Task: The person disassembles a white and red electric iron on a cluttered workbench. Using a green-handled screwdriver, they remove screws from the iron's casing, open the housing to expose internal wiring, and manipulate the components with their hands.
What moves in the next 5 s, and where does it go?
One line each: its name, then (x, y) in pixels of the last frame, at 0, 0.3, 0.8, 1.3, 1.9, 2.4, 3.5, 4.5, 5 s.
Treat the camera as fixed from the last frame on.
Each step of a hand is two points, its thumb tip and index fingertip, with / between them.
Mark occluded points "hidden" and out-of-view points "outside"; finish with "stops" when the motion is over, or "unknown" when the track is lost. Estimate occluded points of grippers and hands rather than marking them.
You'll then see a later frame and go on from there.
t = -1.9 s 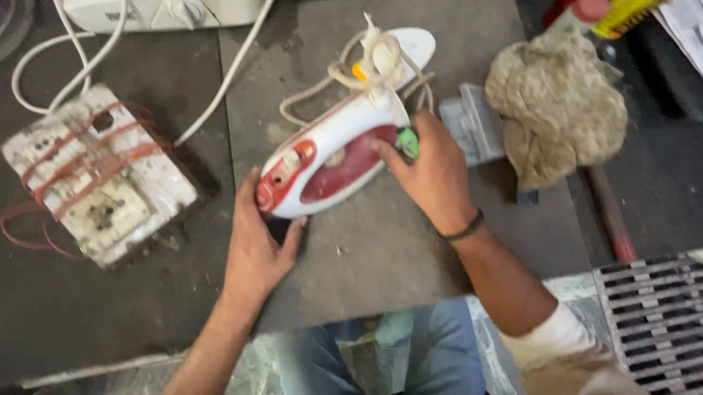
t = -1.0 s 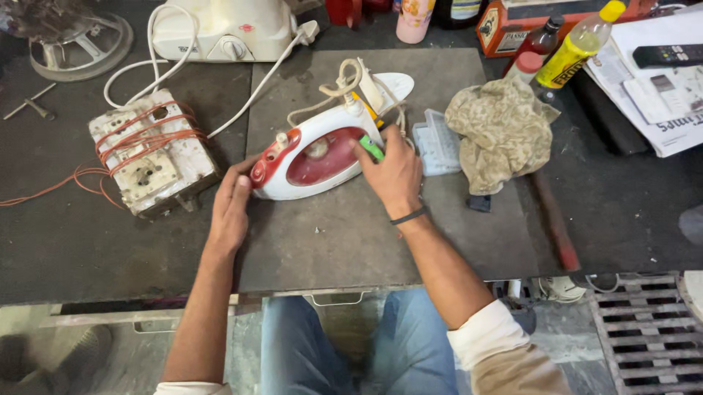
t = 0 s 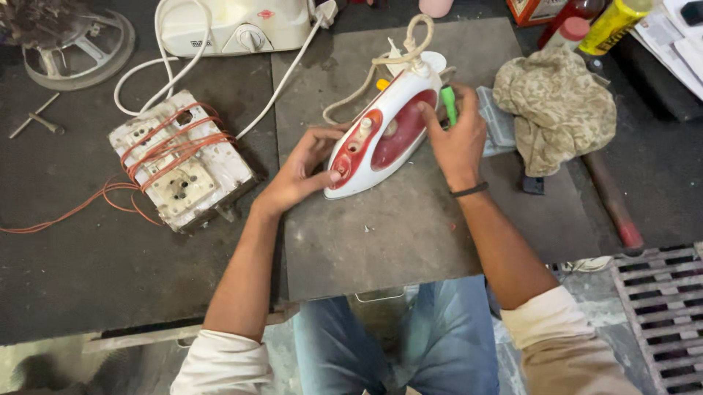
white and red electric iron: (386, 132) (382, 122) (399, 106) (399, 109) (401, 106) (398, 104) (392, 113) (392, 109) (382, 113)
green-handled screwdriver: (448, 104) (435, 124) (385, 140) (375, 145) (370, 145) (368, 148) (365, 158) (372, 159) (387, 167)
left hand: (342, 176)/(343, 136) (336, 185)/(342, 116) (340, 179)/(346, 119) (336, 181)/(343, 138) (337, 175)/(340, 131) (342, 180)/(349, 122) (342, 180)/(349, 127) (342, 175)/(355, 127) (352, 184)/(366, 139)
right hand: (420, 107)/(450, 90) (399, 123)/(423, 93) (357, 161)/(356, 117) (357, 173)/(351, 124) (358, 181)/(354, 118) (360, 180)/(348, 121) (354, 188)/(348, 133) (360, 189)/(355, 142) (376, 203)/(364, 153)

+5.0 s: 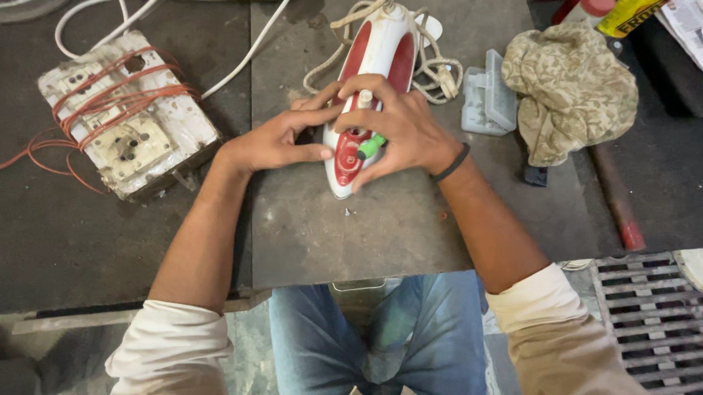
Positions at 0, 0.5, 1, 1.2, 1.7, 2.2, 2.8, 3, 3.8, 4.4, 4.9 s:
white and red electric iron: (371, 79) (367, 85) (366, 87) (367, 88) (366, 98) (368, 98) (369, 100) (367, 98) (363, 96) stops
green-handled screwdriver: (370, 146) (381, 146) (379, 146) (379, 148) (389, 139) (386, 149) (389, 148) (387, 147) (396, 130) stops
left hand: (330, 161)/(350, 109) (343, 170)/(353, 100) (353, 187)/(359, 101) (354, 187)/(357, 102) (358, 196)/(360, 116) (351, 195)/(362, 109) (367, 192)/(370, 108) (367, 188)/(371, 108) (359, 175)/(359, 107) (359, 173)/(359, 104) (369, 176)/(358, 100)
right hand: (355, 187)/(344, 127) (362, 163)/(352, 131) (357, 163)/(335, 112) (361, 165)/(337, 110) (360, 174)/(390, 73) (357, 180)/(372, 109) (360, 171)/(371, 106) (358, 170)/(374, 98) (367, 159)/(369, 99) (368, 171)/(380, 102) (368, 171)/(378, 107)

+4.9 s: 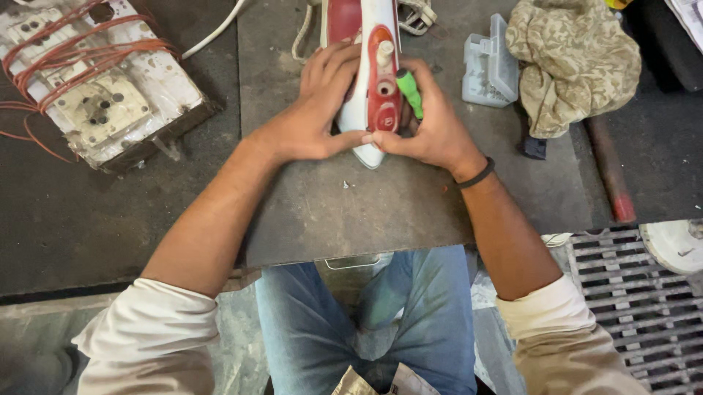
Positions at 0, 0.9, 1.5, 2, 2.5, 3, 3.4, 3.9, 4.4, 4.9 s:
white and red electric iron: (369, 53) (370, 55) (372, 53) (370, 49) (369, 50) (368, 50) (372, 42) stops
green-handled screwdriver: (410, 92) (412, 88) (413, 85) (410, 87) (408, 88) (407, 86) (406, 85) (401, 79) (404, 74) (398, 79)
left hand: (373, 144)/(366, 54) (363, 146)/(366, 59) (364, 144)/(368, 56) (363, 141)/(367, 56) (361, 141)/(365, 55) (362, 139)/(364, 49) (360, 149)/(360, 42) (366, 163)/(354, 36) (359, 142)/(348, 26) (364, 139)/(350, 28)
right hand: (373, 139)/(389, 64) (382, 141)/(384, 62) (383, 138)/(387, 54) (376, 144)/(381, 52) (377, 140)/(379, 54) (373, 140)/(380, 54) (365, 141)/(385, 59) (353, 137)/(391, 42) (362, 119)/(374, 55) (363, 119)/(375, 63)

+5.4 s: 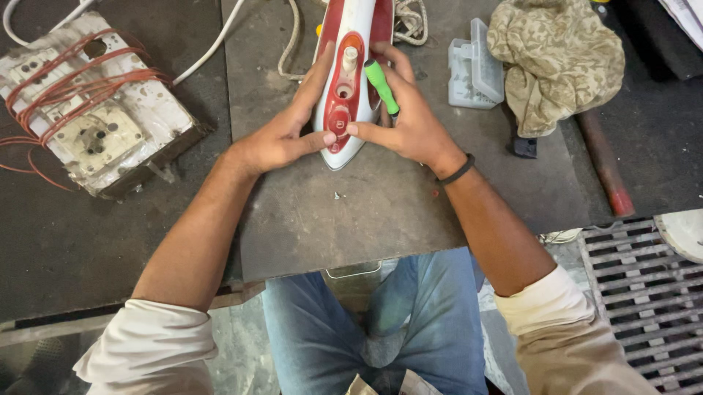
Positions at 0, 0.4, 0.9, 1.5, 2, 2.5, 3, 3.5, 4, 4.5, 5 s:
white and red electric iron: (353, 55) (353, 54) (351, 58) (346, 70) (345, 66) (347, 65) (348, 62) (349, 61) (352, 57) (352, 55) (357, 60)
left hand: (340, 145)/(327, 49) (341, 147)/(329, 51) (343, 149)/(335, 59) (340, 154)/(337, 69) (350, 160)/(333, 64) (340, 151)/(336, 65) (339, 151)/(332, 56) (341, 158)/(330, 58) (344, 158)/(332, 51) (334, 152)/(325, 58) (337, 153)/(325, 60)
right hand: (345, 132)/(356, 65) (351, 128)/(361, 54) (345, 131)/(360, 60) (358, 139)/(365, 56) (358, 135)/(359, 61) (352, 140)/(370, 52) (341, 136)/(359, 58) (336, 136)/(362, 52) (329, 133)/(360, 55) (333, 131)/(361, 54) (332, 136)/(366, 40)

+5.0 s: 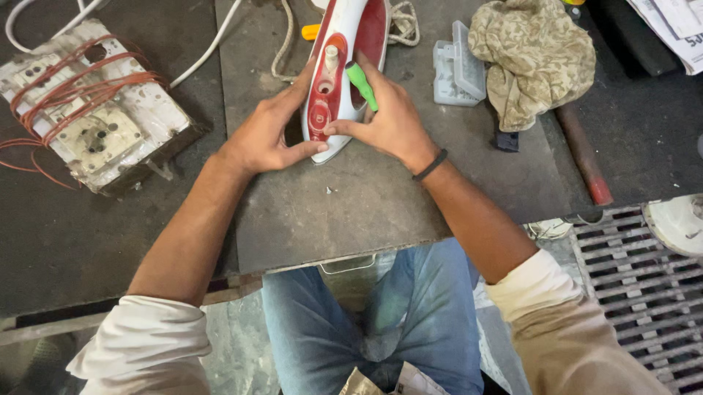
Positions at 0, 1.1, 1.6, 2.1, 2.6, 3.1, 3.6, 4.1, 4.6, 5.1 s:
white and red electric iron: (344, 60) (345, 55) (350, 58) (328, 66) (302, 59) (312, 95) (281, 93) (277, 95) (276, 86) (277, 79)
green-handled screwdriver: (361, 86) (356, 89) (364, 81) (425, 64) (421, 27) (412, 57) (344, 122) (358, 98) (349, 102) (367, 76)
left hand: (328, 150)/(314, 61) (324, 138)/(314, 57) (334, 117)/(310, 49) (296, 114)/(281, 61) (230, 108)/(233, 36) (267, 90)/(256, 54) (262, 42)/outside (260, 45)/outside (263, 37)/outside (260, 30)/outside
right hand: (323, 134)/(353, 41) (326, 126)/(350, 51) (334, 99)/(348, 59) (406, 54)/(395, 52) (401, 64)/outside (361, 103)/(388, 42) (328, 141)/(341, 108) (339, 142)/(342, 90) (332, 134)/(323, 88) (345, 85)/(342, 59)

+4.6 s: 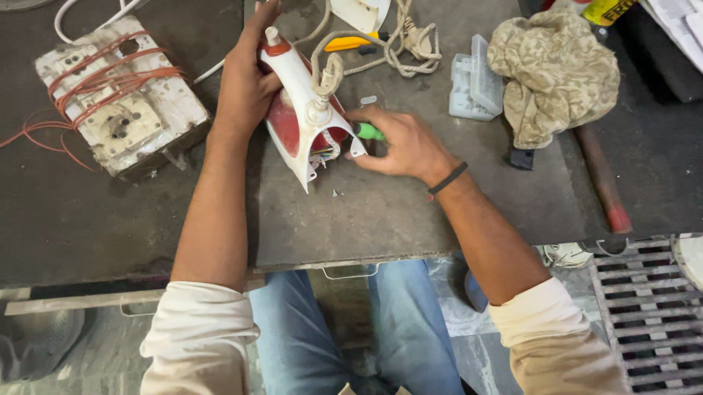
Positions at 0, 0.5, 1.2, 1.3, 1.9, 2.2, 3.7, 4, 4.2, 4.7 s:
white and red electric iron: (304, 112) (306, 106) (303, 98) (305, 98) (306, 95) (308, 99) (307, 91) (305, 87) stops
green-handled screwdriver: (370, 132) (388, 109) (380, 82) (374, 83) (346, 104) stops
left hand: (297, 69)/outside (296, 63)/(268, 29) (331, 151)/(297, 76) (328, 150)/(299, 79) (329, 145)/(306, 85) (320, 147)/(307, 85) (314, 141)/(284, 70) (317, 141)/(311, 85) (314, 140)/(316, 101) (313, 137)/(316, 105)
right hand: (351, 160)/(347, 117) (367, 116)/(367, 93) (362, 91)/(370, 74) (351, 112)/(358, 65) (330, 136)/(328, 104) (329, 135)/(325, 98) (323, 130)/(330, 96) (323, 128)/(329, 92) (328, 133)/(330, 98) (328, 128)/(330, 90)

